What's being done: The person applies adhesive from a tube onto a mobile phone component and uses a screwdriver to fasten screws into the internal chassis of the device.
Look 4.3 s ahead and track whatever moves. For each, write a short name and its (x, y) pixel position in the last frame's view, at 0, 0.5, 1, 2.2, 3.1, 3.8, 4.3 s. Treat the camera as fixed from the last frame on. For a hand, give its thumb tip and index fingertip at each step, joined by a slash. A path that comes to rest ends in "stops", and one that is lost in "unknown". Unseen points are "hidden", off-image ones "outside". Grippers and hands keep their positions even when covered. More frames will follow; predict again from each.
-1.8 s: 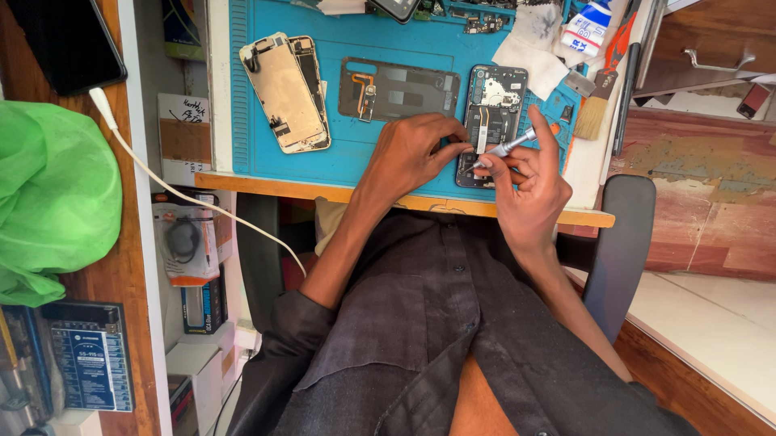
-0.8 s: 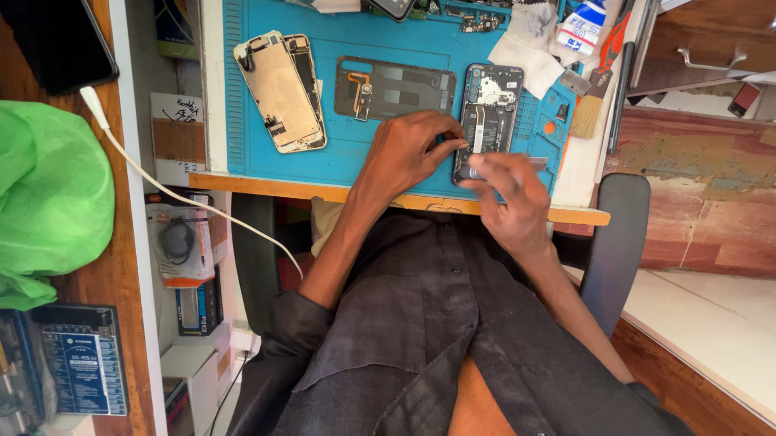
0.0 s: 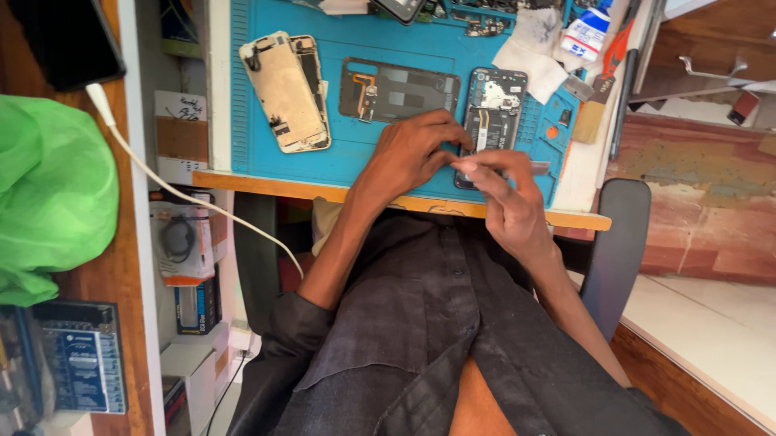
silver precision screwdriver: (470, 176) (467, 176) (486, 170) (570, 158) (556, 173) (543, 188) (538, 188)
left hand: (453, 159)/(467, 143) (447, 159)/(467, 149) (458, 170)/(458, 156) (471, 177)/(455, 159) stops
right hand: (477, 178)/(465, 166) (485, 173)/(468, 158) (483, 174)/(497, 139) (546, 162)/(597, 124) (534, 176)/(573, 149) (543, 194)/(556, 176) (528, 192)/(554, 169)

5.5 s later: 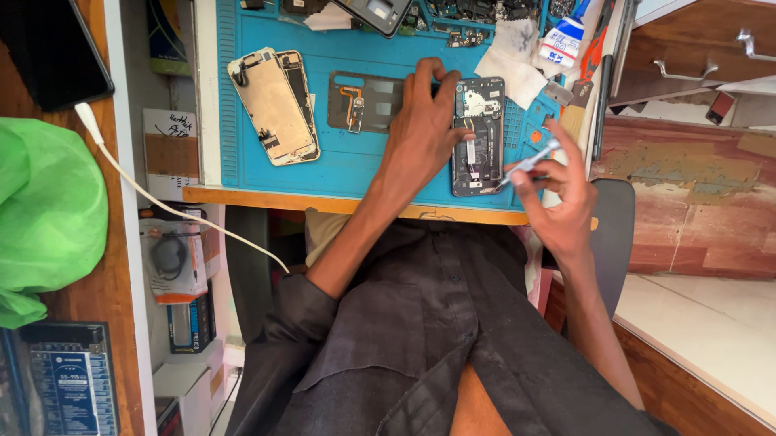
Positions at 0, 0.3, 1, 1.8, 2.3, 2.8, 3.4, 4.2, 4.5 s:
opened blue-edged smartphone: (478, 137) (487, 147) (358, 144) (347, 132) (344, 135) (330, 123) (329, 117) (324, 121) (331, 131)
silver precision screwdriver: (531, 161) (528, 163) (584, 127) (565, 139) stops
blue rotary tool with metal rod: hidden hidden hidden hidden hidden outside (429, 226) (425, 230) (423, 219)
left hand: (472, 139)/(456, 76) (490, 141)/(470, 83) (320, 100)/(338, 73) (287, 91)/(309, 47) (288, 95)/(307, 48) (303, 91)/(349, 65) (266, 88)/(345, 54) (260, 104)/(312, 42) (312, 119)/(355, 97)
right hand: (516, 172)/(552, 122) (511, 178)/(542, 123) (560, 146)/(583, 134) unknown

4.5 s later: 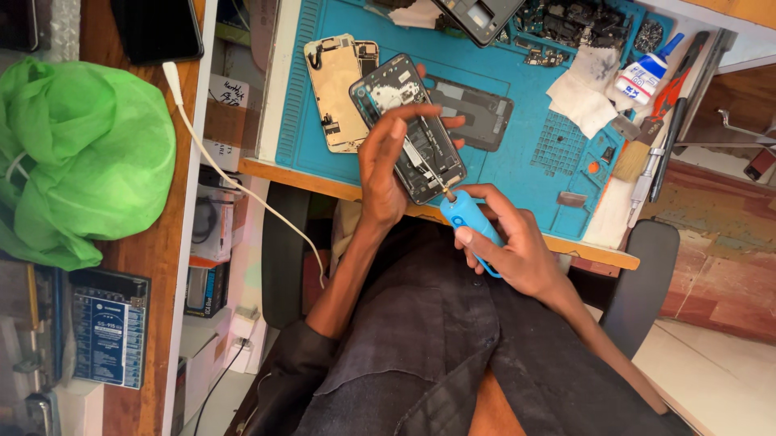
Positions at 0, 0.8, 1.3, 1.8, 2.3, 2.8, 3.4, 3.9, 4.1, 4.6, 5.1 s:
opened blue-edged smartphone: (407, 128) (413, 129) (397, 138) (320, 126) (517, 145) (484, 136) (430, 91) (427, 95) (427, 96) (437, 98) (451, 103)
blue rotary tool with metal rod: (472, 230) (477, 218) (480, 220) (541, 236) (597, 238) (552, 253) (515, 267) (511, 269) (506, 267) stops
left hand: (394, 113)/(437, 99) (427, 130)/(448, 144) (412, 139)/(432, 147) (329, 140)/(347, 144) (520, 172)/(532, 184) (489, 117)/(518, 111) (352, 74)/(404, 6) (339, 75)/(391, 12) (338, 79)/(395, 14) (342, 78)/(406, 17) (356, 81)/(431, 34)
right hand: (459, 231)/(455, 199) (458, 226)/(471, 182) (457, 234)/(473, 185) (527, 242)/(523, 201) (614, 240)/(585, 186) (557, 250)/(533, 203) (504, 268)/(481, 229) (497, 263)/(470, 235) (494, 260)/(467, 235) (497, 257)/(466, 233) (498, 254)/(466, 230)

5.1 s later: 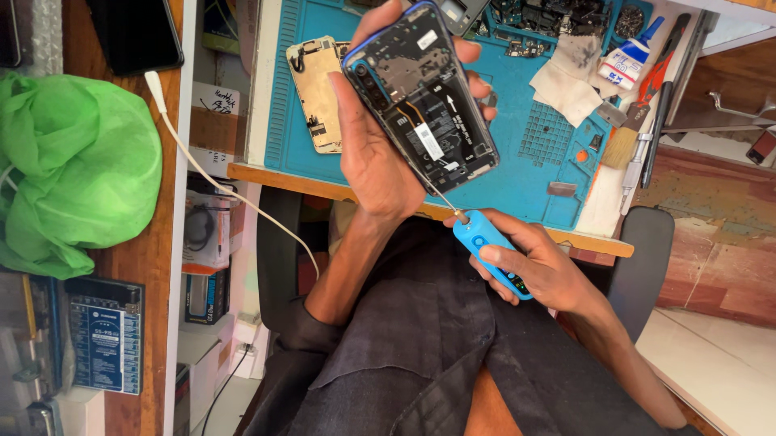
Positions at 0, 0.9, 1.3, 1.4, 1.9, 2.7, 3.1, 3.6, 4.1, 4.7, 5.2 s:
opened blue-edged smartphone: (421, 99) (432, 105) (435, 106) (432, 104) (441, 112) (449, 119) (442, 119) (453, 131) stops
blue rotary tool with metal rod: (492, 253) (490, 248) (489, 245) (490, 247) (487, 243) (483, 237) (492, 242) (487, 239) stops
left hand: (325, 83)/(394, 32) (338, 84)/(412, 29) (343, 89)/(414, 36) (343, 89)/(413, 36) (357, 99)/(428, 47) (363, 110)/(433, 69) (359, 107)/(430, 60) (372, 121)/(446, 76) (375, 128)/(453, 85) (373, 141)/(457, 93) (376, 139)/(464, 91)
right hand: (482, 247)/(453, 226) (484, 240)/(454, 220) (483, 239)/(451, 227) (485, 241)/(452, 230) (485, 238)/(452, 235) (482, 236)/(456, 235) stops

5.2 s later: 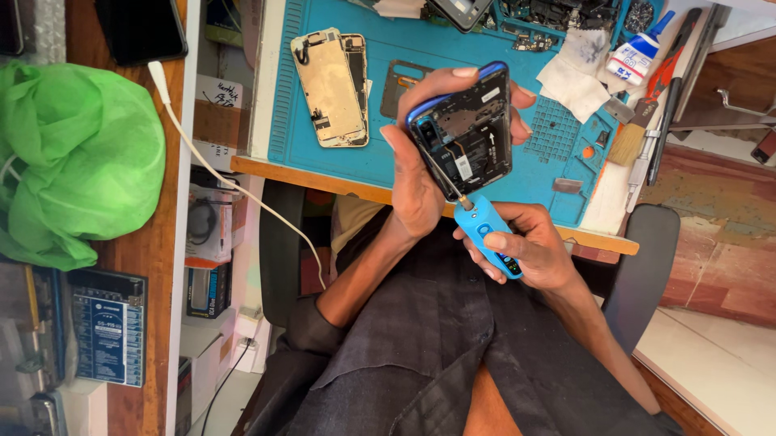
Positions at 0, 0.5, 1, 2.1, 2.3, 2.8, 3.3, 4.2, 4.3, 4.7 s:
opened blue-edged smartphone: (463, 131) (463, 130) (461, 130) (429, 232) (418, 242) (395, 272) (401, 273) stops
blue rotary tool with metal rod: (487, 236) (488, 238) (487, 237) (599, 201) (588, 201) (570, 216) (565, 222) (571, 221) (565, 222) (580, 215)
left hand: (380, 137)/(470, 89) (386, 140)/(469, 90) (385, 137)/(467, 90) (432, 135)/(499, 163) (459, 197)/(499, 183) (443, 245)/(483, 245) (451, 243)/(487, 252) (448, 238)/(484, 246) (450, 238)/(486, 244) (448, 239)/(482, 227)
right hand: (493, 237)/(463, 235) (493, 237)/(463, 236) (493, 236)/(462, 235) (563, 204)/(591, 158) (577, 216)/(589, 169) (572, 240)/(562, 185) (567, 240)/(555, 198) (572, 245)/(562, 197) (567, 245)/(558, 198) (568, 233)/(567, 187)

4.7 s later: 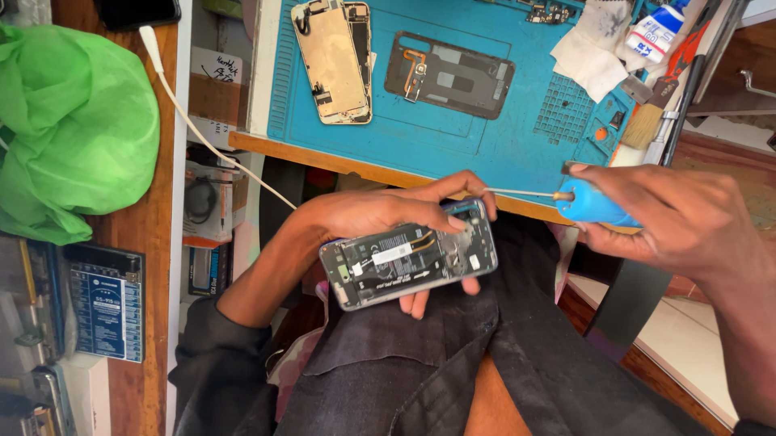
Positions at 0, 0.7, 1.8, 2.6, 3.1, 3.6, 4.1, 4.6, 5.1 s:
opened blue-edged smartphone: (409, 254) (445, 203) (446, 191) (448, 192) (443, 196) (439, 191) (449, 199) (442, 182) (450, 163)
blue rotary tool with metal rod: (594, 203) (557, 219) (546, 217) (546, 219) (540, 206) (550, 203) (537, 200) (532, 208) (524, 209)
left hand: (459, 225)/(493, 213) (480, 161)/(493, 140) (475, 143)/(477, 127) (473, 144)/(471, 125) (472, 149)/(465, 128) (465, 139)/(450, 123) (482, 155)/(464, 130) (473, 134)/(440, 119) (471, 122)/(442, 108)
right hand: (580, 222)/(582, 174) (536, 237)/(541, 189) (523, 227)/(533, 184) (520, 230)/(530, 187) (514, 219)/(531, 172) (528, 212)/(544, 169) (514, 214)/(531, 168) (507, 214)/(529, 169) (501, 211)/(520, 169)

